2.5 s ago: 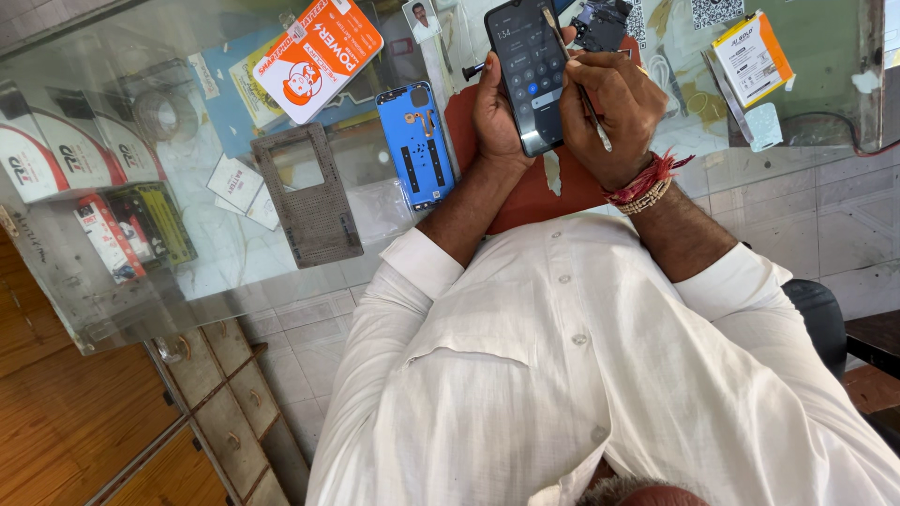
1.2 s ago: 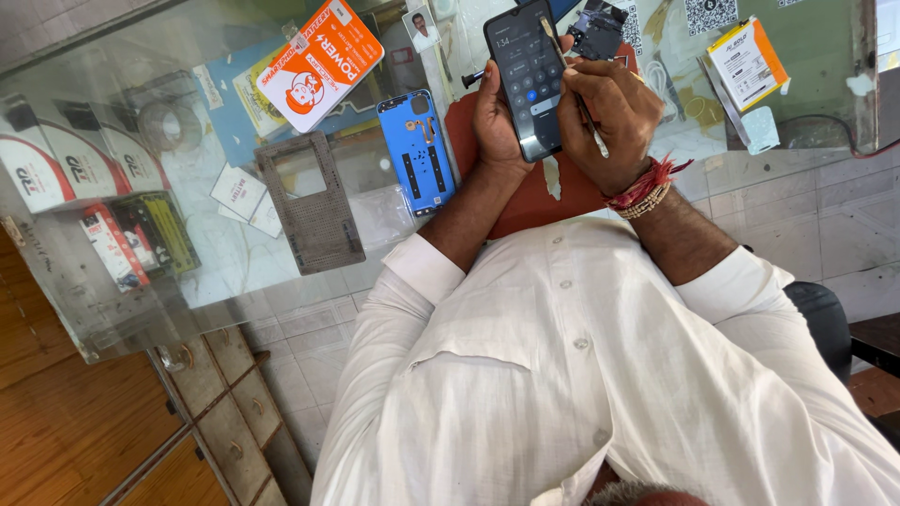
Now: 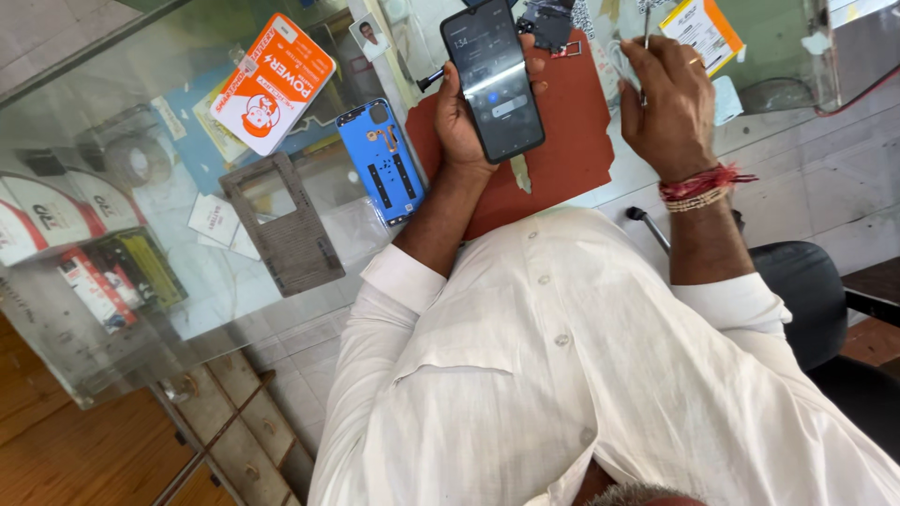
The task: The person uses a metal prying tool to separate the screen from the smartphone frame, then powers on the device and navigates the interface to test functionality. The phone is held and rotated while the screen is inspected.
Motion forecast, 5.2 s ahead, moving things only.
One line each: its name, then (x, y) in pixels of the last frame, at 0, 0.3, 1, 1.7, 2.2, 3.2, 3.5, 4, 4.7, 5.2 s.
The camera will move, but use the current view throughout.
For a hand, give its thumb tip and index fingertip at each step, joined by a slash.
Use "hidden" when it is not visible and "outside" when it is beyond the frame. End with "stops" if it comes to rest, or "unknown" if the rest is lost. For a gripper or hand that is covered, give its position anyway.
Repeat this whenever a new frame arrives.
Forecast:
black smartphone: (492, 80) (490, 81) (498, 87) (514, 94) (520, 94) (530, 85) (527, 97) (519, 101) (520, 116) (520, 117)
thin metal prying tool: (645, 45) (641, 34) (610, 82) stops
left hand: (443, 67)/(501, 32) (444, 66)/(503, 34) (450, 67)/(517, 44) (469, 79)/(503, 51) (478, 73)/(509, 58) (485, 68)/(498, 45) (489, 72)/(490, 35) (512, 71)/(489, 43) (511, 77)/(499, 60) (516, 79)/(497, 56)
right hand: (627, 85)/(628, 49) (608, 112)/(633, 45) (582, 87)/(600, 51) (558, 33)/(548, 34) (559, 33)/(539, 53) (565, 73)/(543, 98) (557, 86)/(556, 117) (545, 93)/(554, 119) (547, 98)/(545, 102) (539, 95)/(544, 100)

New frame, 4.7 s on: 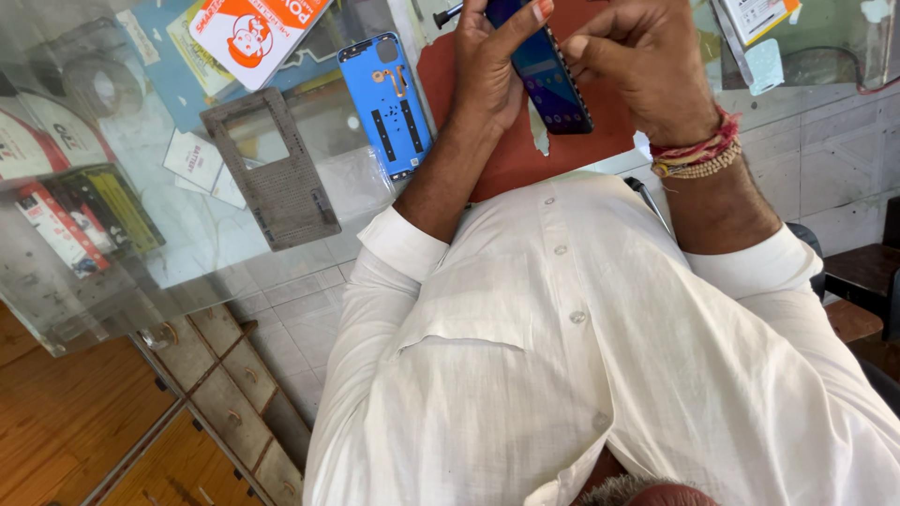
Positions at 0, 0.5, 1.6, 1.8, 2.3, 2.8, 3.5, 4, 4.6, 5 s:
black smartphone: (543, 59) (542, 60) (529, 63) (531, 70) (530, 73) (530, 74) (531, 73) (531, 72) (536, 58) (543, 45)
left hand: (537, 11)/outside (541, 14)/outside (544, 3)/(537, 7) (545, 11)/(536, 20) (537, 16)/(527, 27) (538, 17)/(527, 28) (540, 16)/(529, 26) (537, 18)/(525, 28) (527, 1)/(515, 15) outside/(501, 15)
right hand: (577, 38)/(574, 43) (567, 35)/(572, 41) (564, 34)/(565, 43) (562, 38)/(561, 45) (556, 38)/(554, 44) (556, 39)/(553, 47) (556, 41)/(554, 48) (556, 39)/(555, 45) (575, 49)/(543, 51) (601, 36)/(549, 38)

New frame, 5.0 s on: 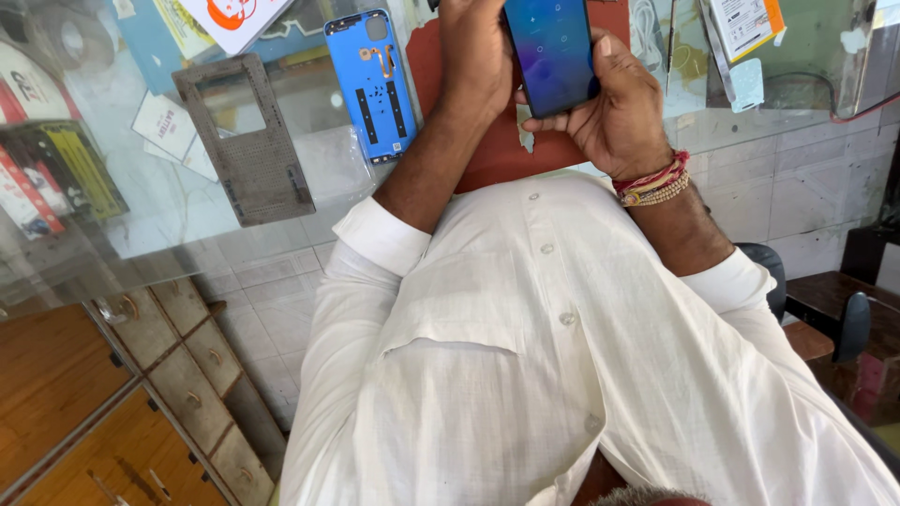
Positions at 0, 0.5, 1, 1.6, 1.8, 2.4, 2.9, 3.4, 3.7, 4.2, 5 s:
black smartphone: (551, 39) (555, 30) (533, 33) (533, 52) (531, 56) (531, 57) (536, 61) (538, 56) (537, 57) (538, 60) (526, 58)
left hand: outside/(509, 4) outside outside outside/(580, 4) outside outside outside/(574, 10) outside/(577, 1) outside (489, 5)/(559, 7) (472, 2)/(514, 16)
right hand: (612, 35)/(557, 33) (628, 21)/(562, 27) (613, 42)/(550, 35) (601, 40)/(581, 43) (587, 40)/(577, 44) (582, 46)/(574, 48) (585, 39)/(579, 45) (589, 35)/(584, 45) (589, 34)/(577, 40) (588, 30)/(582, 45) (535, 137)/(570, 124)

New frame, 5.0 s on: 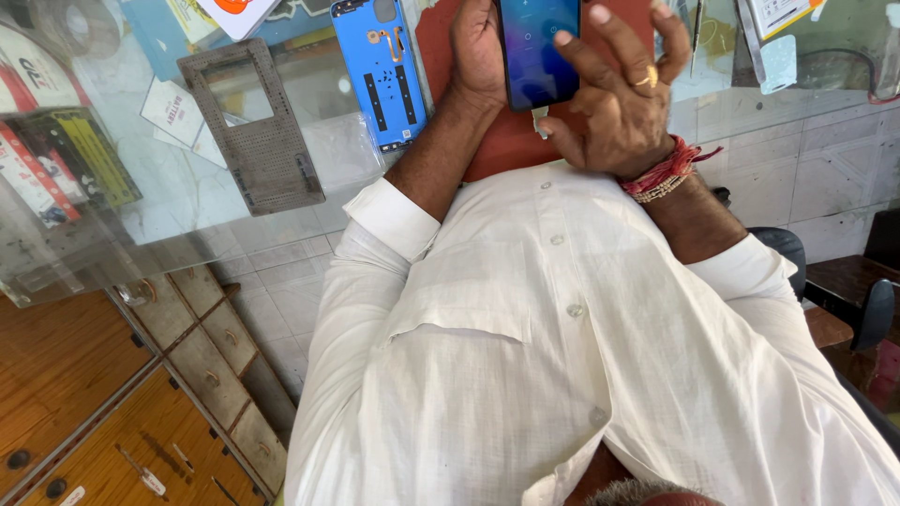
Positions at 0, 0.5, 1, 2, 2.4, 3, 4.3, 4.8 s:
black smartphone: (540, 35) (543, 30) (543, 29) (526, 10) (523, 8) outside outside outside
right hand: (547, 119)/(585, 105) (584, 148)/(618, 111) (551, 123)/(562, 40) (588, 120)/(628, 63) (582, 112)/(609, 65) (608, 69)/(625, 48) (605, 68)/(616, 64) (612, 64)/(630, 48)

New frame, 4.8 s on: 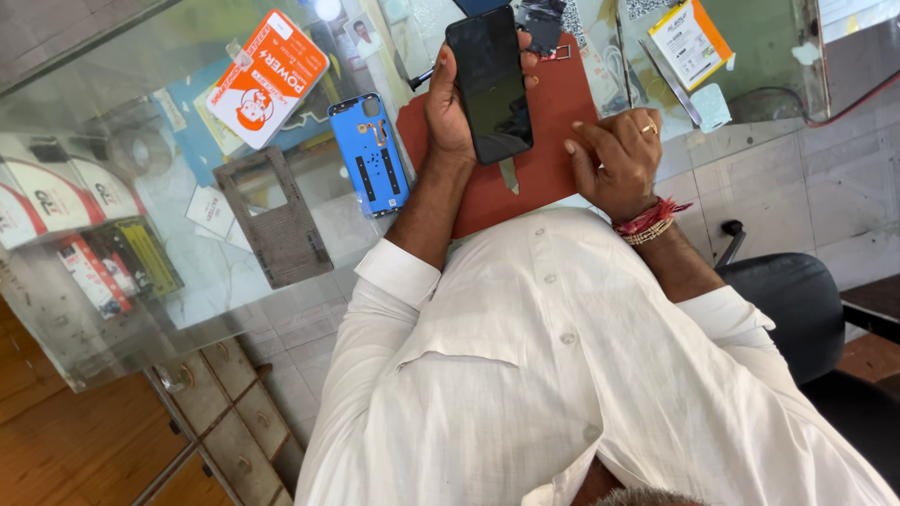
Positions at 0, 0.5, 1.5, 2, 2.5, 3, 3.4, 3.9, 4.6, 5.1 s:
black smartphone: (489, 84) (491, 78) (490, 81) (484, 76) (465, 77) (471, 88) (493, 99) (494, 99) (495, 90) (495, 102)
left hand: (442, 52)/(498, 26) (439, 43)/(500, 17) (440, 44)/(493, 17) (430, 42)/(483, 12) (411, 48)/(465, 15) (420, 52)/(473, 28) (440, 58)/(504, 37) (438, 59)/(504, 38) (441, 55)/(505, 28) (445, 65)/(503, 49)
right hand: (567, 142)/(578, 130) (628, 394)/(598, 432) outside/(611, 505) (650, 468)/(585, 468) (524, 216)/(524, 197) (536, 177)/(540, 173) (546, 158)/(549, 157) (542, 156)/(549, 155) (546, 142)/(546, 137) (537, 133)/(535, 131)

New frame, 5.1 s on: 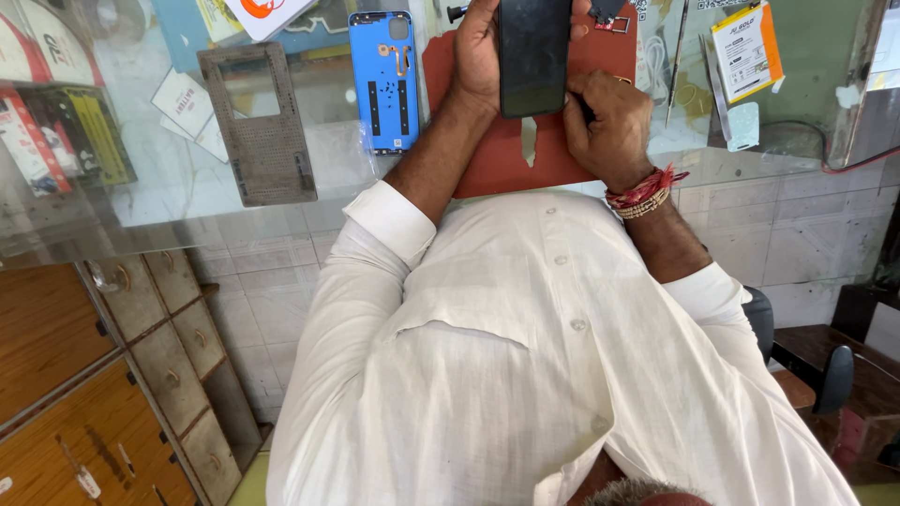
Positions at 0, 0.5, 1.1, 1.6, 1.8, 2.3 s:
black smartphone: (533, 45) (533, 55) (530, 41) (529, 33) (531, 24) (534, 16)
left hand: outside outside/(538, 19) outside outside outside outside
right hand: (568, 91)/(567, 88) (566, 91)/(567, 89) (565, 85)/(563, 81) (564, 80)/(562, 78) (567, 80)/(560, 75) (567, 77)/(560, 69)

